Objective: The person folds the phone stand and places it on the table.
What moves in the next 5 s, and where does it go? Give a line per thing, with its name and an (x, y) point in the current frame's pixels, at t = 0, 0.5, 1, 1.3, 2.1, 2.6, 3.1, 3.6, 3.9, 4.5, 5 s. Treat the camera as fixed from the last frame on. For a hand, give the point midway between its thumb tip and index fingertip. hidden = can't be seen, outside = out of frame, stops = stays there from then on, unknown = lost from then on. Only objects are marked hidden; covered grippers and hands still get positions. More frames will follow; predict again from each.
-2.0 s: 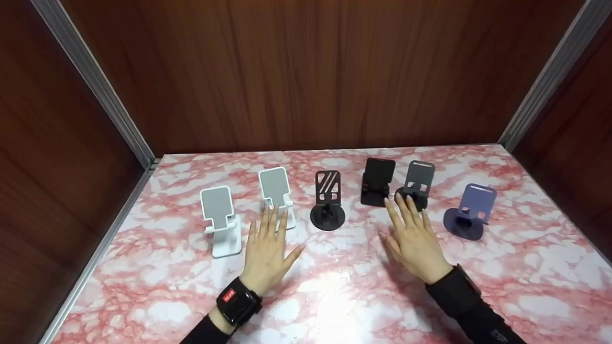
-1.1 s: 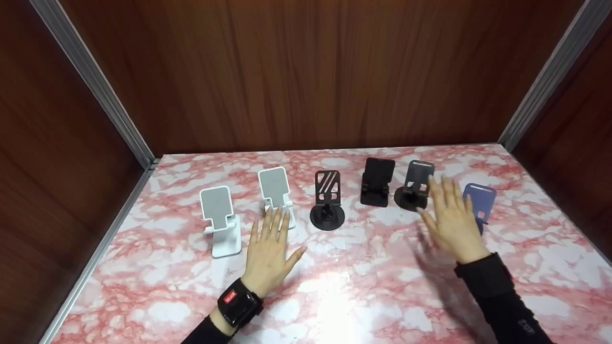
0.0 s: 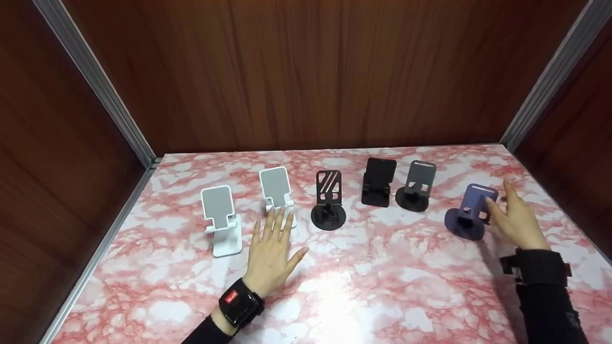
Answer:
purple phone stand: (471, 211) (472, 212) (471, 212) (463, 214) (420, 219) (381, 227) (358, 230) (345, 228) stops
left hand: (304, 227) (305, 228) (306, 229) (307, 229) (316, 235) (329, 218) (334, 215) (337, 222) (337, 228) stops
right hand: (501, 186) (490, 199) (492, 201) (484, 199) (439, 206) (400, 214) (376, 218) (364, 217) (364, 216) (366, 217) (367, 221)

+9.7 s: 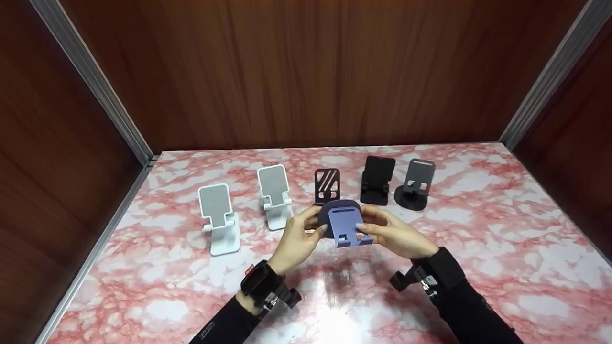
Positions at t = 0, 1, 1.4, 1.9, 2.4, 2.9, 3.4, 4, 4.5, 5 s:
right hand: (357, 218) (354, 220) (354, 222) (352, 225) (352, 227) (350, 229) (349, 230) (349, 228) (353, 225) (357, 222)

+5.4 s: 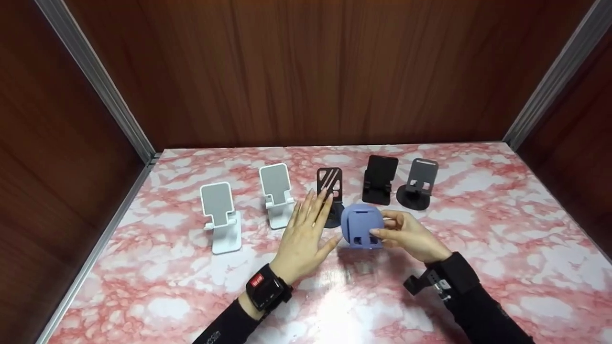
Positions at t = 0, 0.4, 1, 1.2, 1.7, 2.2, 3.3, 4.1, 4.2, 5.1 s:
purple phone stand: (362, 226) (390, 231) (423, 236) (435, 235) (454, 232) (461, 232) (462, 238) (456, 236) stops
left hand: (339, 213) (320, 218) (303, 222) (301, 222) (301, 222) (301, 222) (303, 224) (303, 224) (304, 224) (319, 235)
right hand: (374, 222) (399, 227) (436, 230) (447, 229) (473, 224) (478, 224) (477, 221) (461, 193) (456, 185) (433, 176)

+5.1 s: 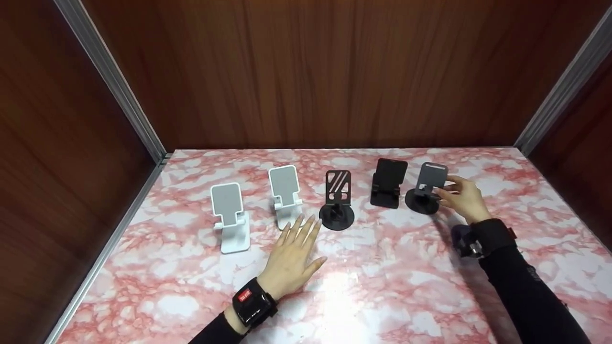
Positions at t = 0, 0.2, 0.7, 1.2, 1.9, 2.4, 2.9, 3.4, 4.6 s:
dark gray round-base phone stand: (427, 188) (427, 190) (425, 191) (412, 200) (382, 208) (360, 213) (340, 224) (330, 233) (323, 231)
left hand: (327, 236) (330, 238) (328, 238) (328, 237) (325, 225) (321, 220) (319, 222) (319, 229) (313, 226)
right hand: (443, 180) (443, 185) (441, 185) (430, 193) (398, 201) (382, 209) (363, 221) (354, 229) (349, 231)

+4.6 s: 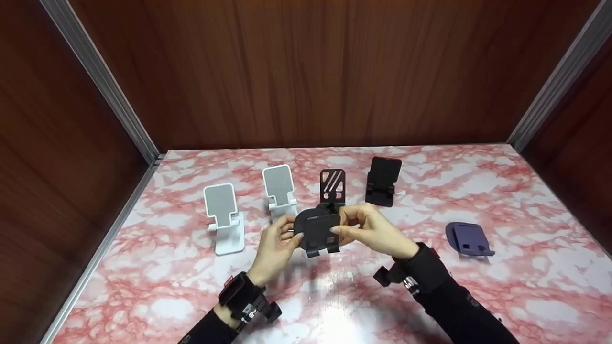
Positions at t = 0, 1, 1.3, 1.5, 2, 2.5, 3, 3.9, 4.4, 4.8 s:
dark gray round-base phone stand: (318, 231) (325, 237) (329, 240) (329, 241) (331, 248) (330, 244) (324, 238) stops
right hand: (343, 230) (343, 237) (345, 238) (346, 238) (345, 245) (347, 240) (336, 225) (332, 234) stops

